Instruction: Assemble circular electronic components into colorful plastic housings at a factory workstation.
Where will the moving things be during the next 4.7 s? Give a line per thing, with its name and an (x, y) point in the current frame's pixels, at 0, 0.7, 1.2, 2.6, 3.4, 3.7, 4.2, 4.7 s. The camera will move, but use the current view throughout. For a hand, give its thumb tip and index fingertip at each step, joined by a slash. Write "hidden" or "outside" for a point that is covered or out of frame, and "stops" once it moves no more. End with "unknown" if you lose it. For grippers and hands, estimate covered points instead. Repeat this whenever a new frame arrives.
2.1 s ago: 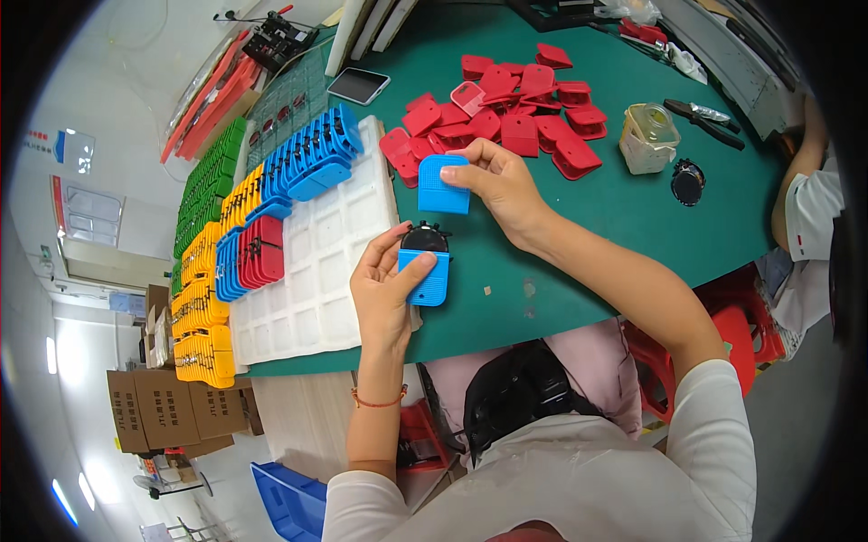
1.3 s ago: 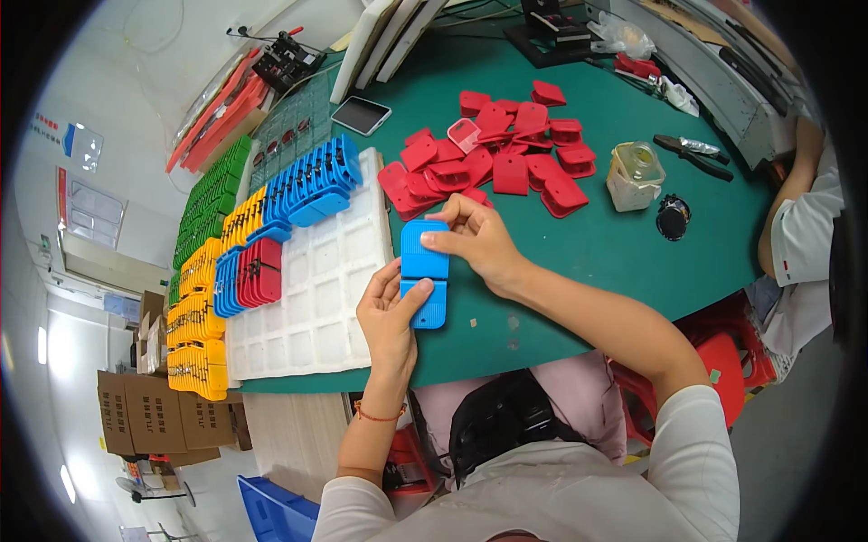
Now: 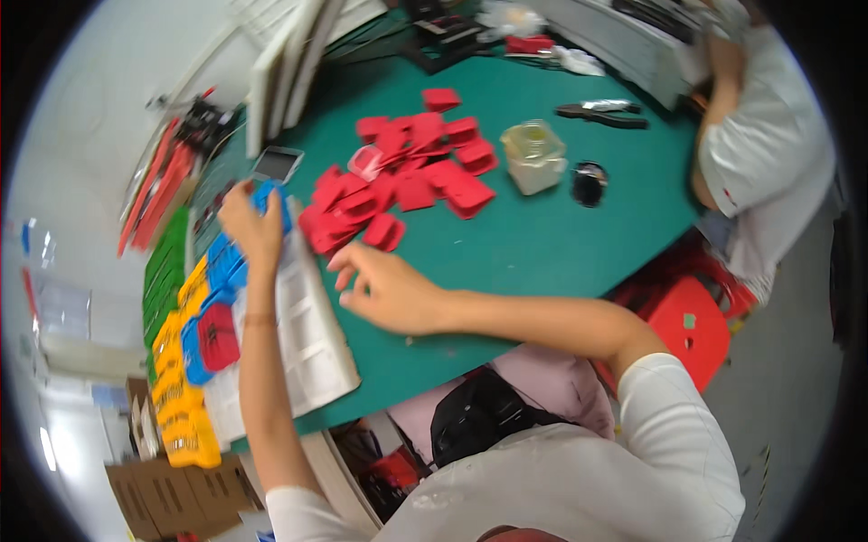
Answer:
black circular electronic component with display: (589, 183) (597, 187) (570, 219) (384, 254) (387, 260) stops
left hand: (276, 191)/(254, 182) (397, 344)/(393, 316) (410, 325)/(406, 298) (370, 267)/(387, 238) (380, 271)/(392, 236) stops
right hand: (359, 298)/(347, 264) (594, 198)/(622, 175) (578, 200)/(581, 196) (401, 241)/(410, 230) (401, 249)/(411, 238) (402, 250)/(412, 239) stops

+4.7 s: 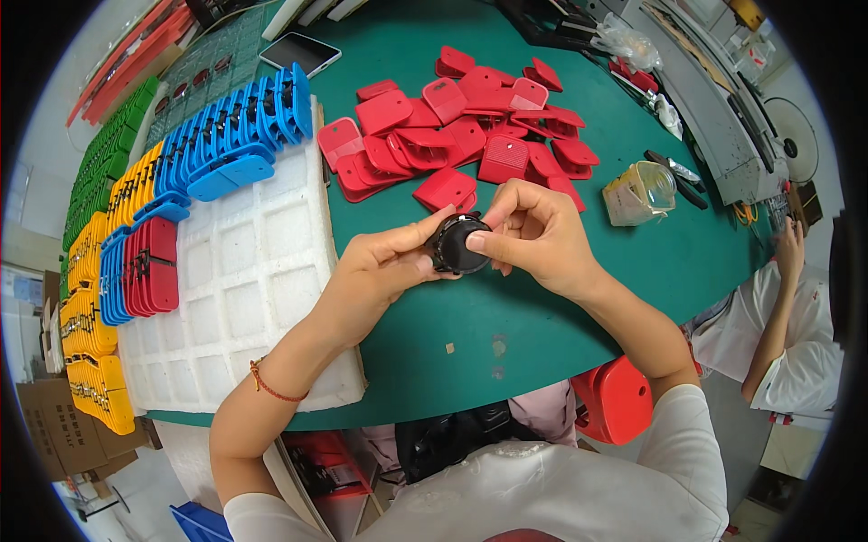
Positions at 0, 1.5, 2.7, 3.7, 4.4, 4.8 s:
black circular electronic component with display: (460, 244) (461, 261) (447, 260) stops
left hand: (436, 258)/(451, 212) (445, 277)/(449, 244) (437, 266)/(435, 245) stops
right hand: (476, 242)/(494, 230) (464, 272)/(484, 261) (458, 259)/(467, 246) (459, 259)/(470, 250) (456, 257)/(462, 237) (457, 259)/(465, 242)

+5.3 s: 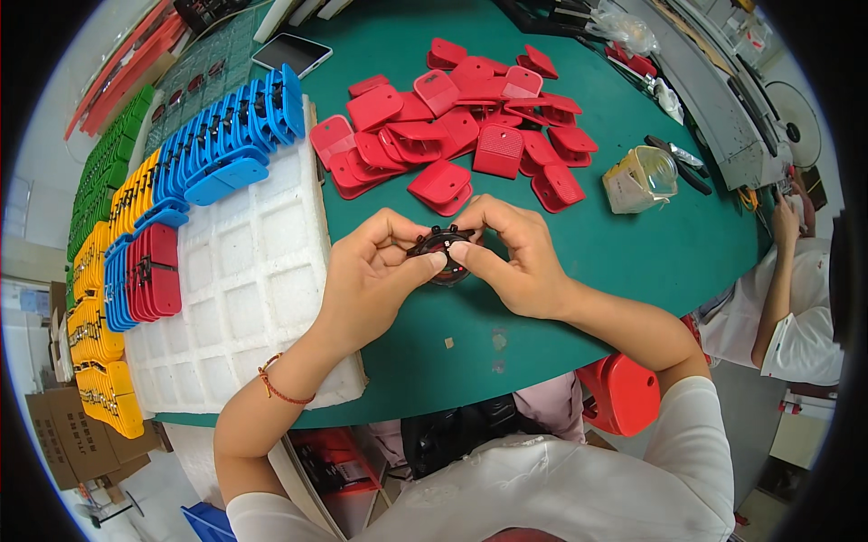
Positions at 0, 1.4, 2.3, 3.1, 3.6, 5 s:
black circular electronic component with display: (443, 255) (412, 214) (395, 200) (428, 228) (416, 222) hidden
red plastic housing half: (498, 150) (491, 145) (440, 193) (403, 258) (403, 252) (179, 278)
red plastic housing half: (439, 187) (439, 187) hidden (467, 156) (449, 209) (175, 233)
left hand: (433, 261)/(428, 240) (403, 219)/(392, 198) (406, 217)/(389, 193) (424, 240)/(413, 200) (435, 251)/(416, 208) (171, 247)/(148, 241)
right hand: (457, 253)/(462, 238) (506, 174)/(512, 148) (474, 196)/(468, 163) (480, 174)/(491, 129) (463, 207)/(459, 181) (455, 213)/(442, 171)

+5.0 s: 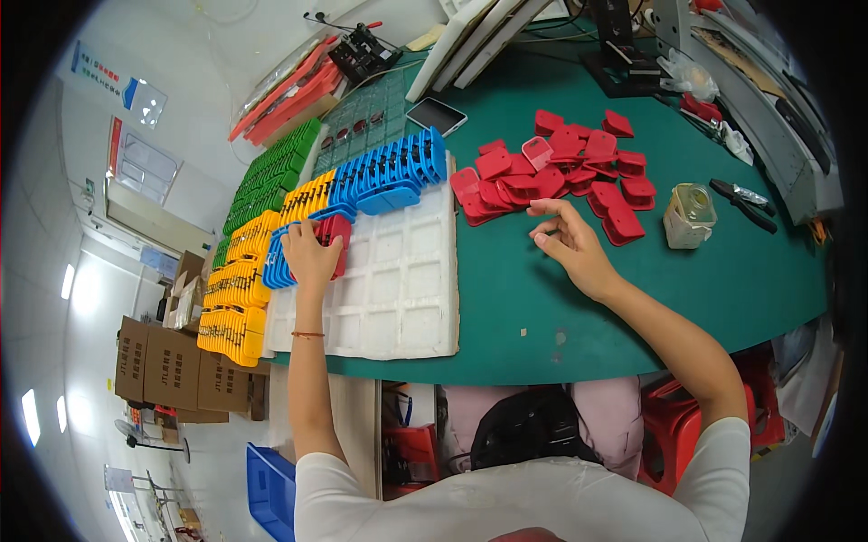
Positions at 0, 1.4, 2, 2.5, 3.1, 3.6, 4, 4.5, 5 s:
left hand: (336, 239)/(318, 230) (525, 363)/(542, 365) (625, 528)/outside (623, 538)/(603, 538) outside (550, 535)/outside outside outside unknown

